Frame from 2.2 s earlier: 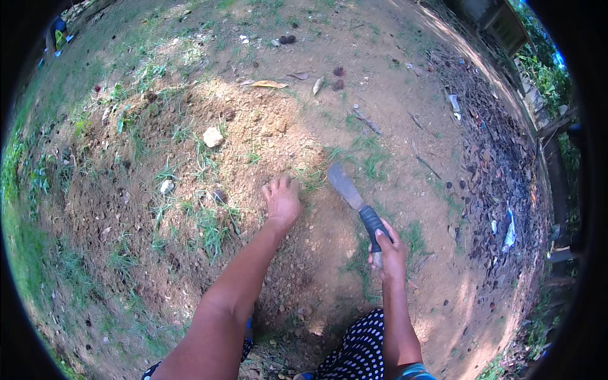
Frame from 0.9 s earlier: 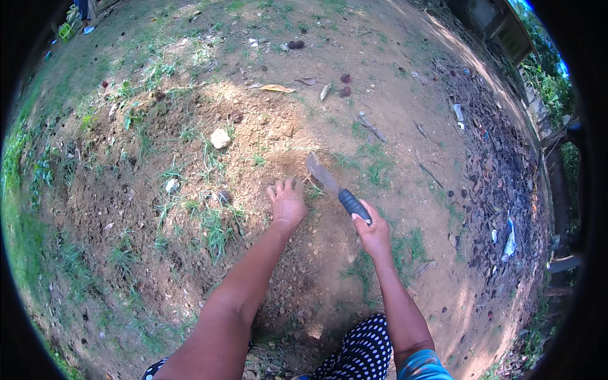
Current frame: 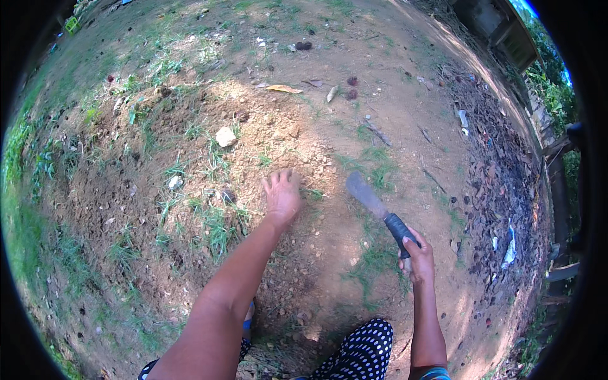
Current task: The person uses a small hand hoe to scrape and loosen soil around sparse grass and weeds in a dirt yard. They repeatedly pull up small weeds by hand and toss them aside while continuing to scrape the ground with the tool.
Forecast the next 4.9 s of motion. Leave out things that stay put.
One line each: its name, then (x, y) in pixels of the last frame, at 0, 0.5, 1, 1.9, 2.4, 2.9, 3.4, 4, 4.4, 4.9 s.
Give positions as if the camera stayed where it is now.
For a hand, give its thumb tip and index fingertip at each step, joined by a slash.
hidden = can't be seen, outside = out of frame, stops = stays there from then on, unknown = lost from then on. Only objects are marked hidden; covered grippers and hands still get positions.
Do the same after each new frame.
machete-like weeding blade with black handle: (383, 215) (360, 185) (340, 175) (352, 227) (357, 278) (391, 303) (404, 325) (381, 303) (390, 289) (417, 318)
small green grass tuft: hidden hidden hidden hidden hidden (374, 270) (374, 270) (373, 258) (375, 256) (364, 256)
left hand: (293, 194)/(298, 178) (299, 194)/(303, 180) (294, 191)/(297, 179) (303, 205)/(302, 187) (327, 237)/(324, 222) (344, 249)/(342, 234) (341, 246)/(341, 232) (361, 247)/(364, 243) (360, 246)/(358, 245) (354, 245)/(351, 245)
right hand: (400, 234)/(400, 224) (380, 212)/(386, 196) (356, 198)/(363, 183) (359, 252)/(366, 239) (362, 305)/(372, 288) (396, 329)/(403, 316) (406, 346)/(413, 332) (384, 324)/(388, 315) (394, 317)/(401, 305) (419, 345)/(426, 332)

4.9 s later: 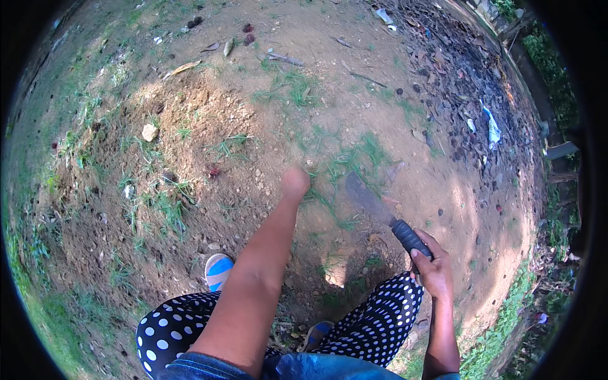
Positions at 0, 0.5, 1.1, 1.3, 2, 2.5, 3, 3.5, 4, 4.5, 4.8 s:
machete-like weeding blade with black handle: (389, 220) (340, 215) (337, 213) (368, 230) (389, 244) (356, 239) (360, 221) (398, 231) (345, 229) (384, 223) (362, 217)
small green grass tuft: (312, 178) (304, 175) (295, 175) (277, 174) (268, 181) stops
thin green grass sprig: (321, 201) (321, 201) (321, 201) (321, 201) (321, 201) (324, 203) (326, 203) (302, 207) (276, 175) (274, 193) (274, 193)
left hand: (302, 173)/(301, 174) (293, 173)/(292, 169) (284, 177)/(282, 172) (273, 179)/(273, 172) (310, 197)/(310, 191) (319, 198)/(313, 196) (312, 199)/(311, 197) (294, 202)/(295, 198) (274, 175)/(273, 169) (321, 209)/(318, 205) (314, 205)/(313, 203)
right hand: (405, 251)/(408, 233) (357, 236)/(358, 225) (349, 239)/(354, 227) (389, 258)/(392, 240) (411, 269)/(411, 254) (373, 258)/(373, 247) (383, 241)/(383, 226) (416, 259)/(416, 238) (366, 242)/(367, 233) (411, 248)/(412, 228) (383, 232)/(382, 219)

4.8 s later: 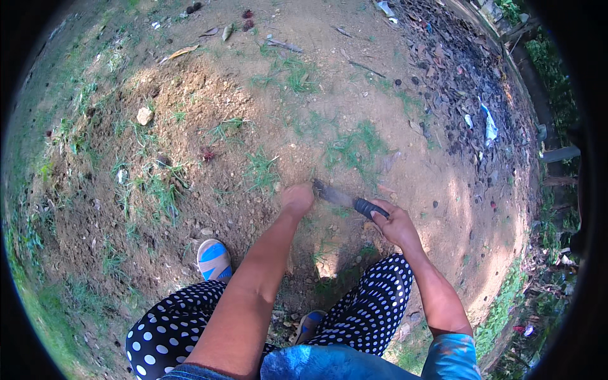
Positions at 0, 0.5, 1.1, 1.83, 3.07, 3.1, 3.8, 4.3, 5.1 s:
machete-like weeding blade with black handle: (352, 202) (378, 202) (357, 225) (353, 222) (353, 221) (354, 215) (332, 192) (352, 215) (342, 211)
left hand: (304, 191)/(303, 189) (252, 164)/(249, 159) (253, 179)/(254, 169) (251, 167)/(247, 165) (247, 165)/(244, 156) (247, 164)/(244, 155) (255, 153)/(250, 142) (247, 153)/(240, 143) (261, 174)/(256, 161)
right hand: (374, 218)/(373, 204) (404, 220)/(401, 204) (386, 241)/(381, 227) (386, 239)/(379, 229) (367, 237)/(367, 224) (369, 231)/(368, 220) (356, 211)/(354, 208) (371, 238)/(371, 225) (360, 225)/(357, 215)

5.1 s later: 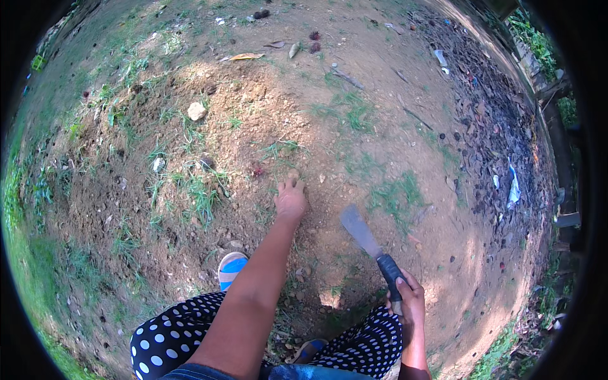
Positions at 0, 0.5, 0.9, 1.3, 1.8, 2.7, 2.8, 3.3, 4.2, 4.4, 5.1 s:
machete-like weeding blade with black handle: (378, 255) (369, 242) (347, 216) (367, 249) (358, 245) (371, 217) (366, 213) (394, 231) (356, 206) (360, 225) (379, 213)
left hand: (307, 200)/(304, 186) (292, 197)/(290, 187) (293, 176)/(291, 159) (292, 173)/(278, 159) (288, 176)/(281, 160) (334, 190)/(333, 178) (329, 192)/(328, 184) (332, 181)/(330, 179) (306, 139)/(309, 145) (299, 135)/(302, 141) (305, 152)/(304, 145)
right hand: (392, 271)/(390, 261) (386, 267)/(387, 254) (356, 240)/(361, 229) (382, 261)/(375, 261) (374, 271)/(377, 259) (382, 236)/(380, 232) (374, 239)/(377, 233) (395, 260)/(404, 244) (360, 229)/(367, 216) (375, 255)/(382, 240) (392, 245)/(400, 230)

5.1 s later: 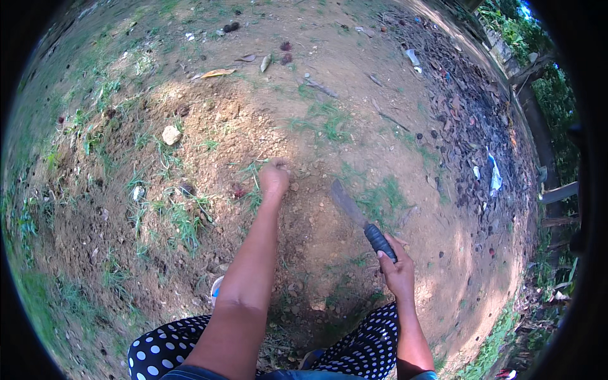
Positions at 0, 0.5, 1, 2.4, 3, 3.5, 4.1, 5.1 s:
machete-like weeding blade with black handle: (366, 224) (343, 215) (379, 250) (344, 204) (370, 236) (343, 233) (337, 215) (339, 177)
left hand: (286, 168)/(284, 161) (314, 172)/(312, 165) (318, 178)/(312, 175) (279, 155)/(279, 156) (262, 151)/(260, 149) (283, 164)/(285, 158) (255, 151)/(254, 145) (270, 156)/(260, 141)
right hand: (382, 254)/(389, 238) (354, 230)/(354, 224) (387, 271)/(388, 264) (363, 225)/(362, 221) (381, 256)/(381, 246) (362, 258)/(367, 245) (354, 241)/(359, 229) (354, 203)/(354, 199)

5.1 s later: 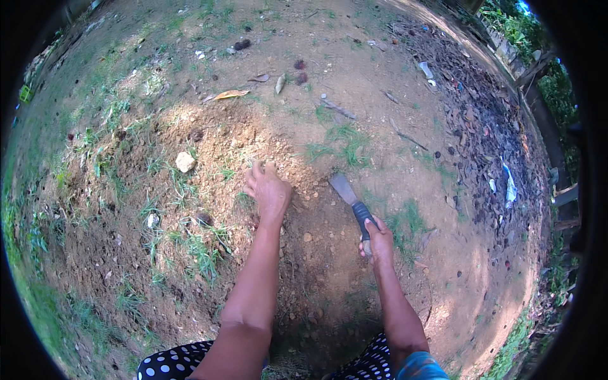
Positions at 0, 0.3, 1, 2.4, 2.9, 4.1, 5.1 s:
machete-like weeding blade with black handle: (355, 203) (340, 204) (349, 218) (349, 196) (342, 188) (344, 185) (337, 211)
left hand: (284, 184)/(273, 169) (287, 183)/(279, 167) (304, 176)/(295, 162) (283, 189)/(277, 172) (290, 189)/(282, 176) (279, 188)/(271, 176) (252, 157)/(249, 149)
right hand: (371, 230)/(370, 224) (360, 235)/(367, 219) (371, 239)/(370, 230) (369, 223)/(375, 206) (350, 211)/(358, 196) (364, 203)/(362, 202) (356, 234)/(361, 220)

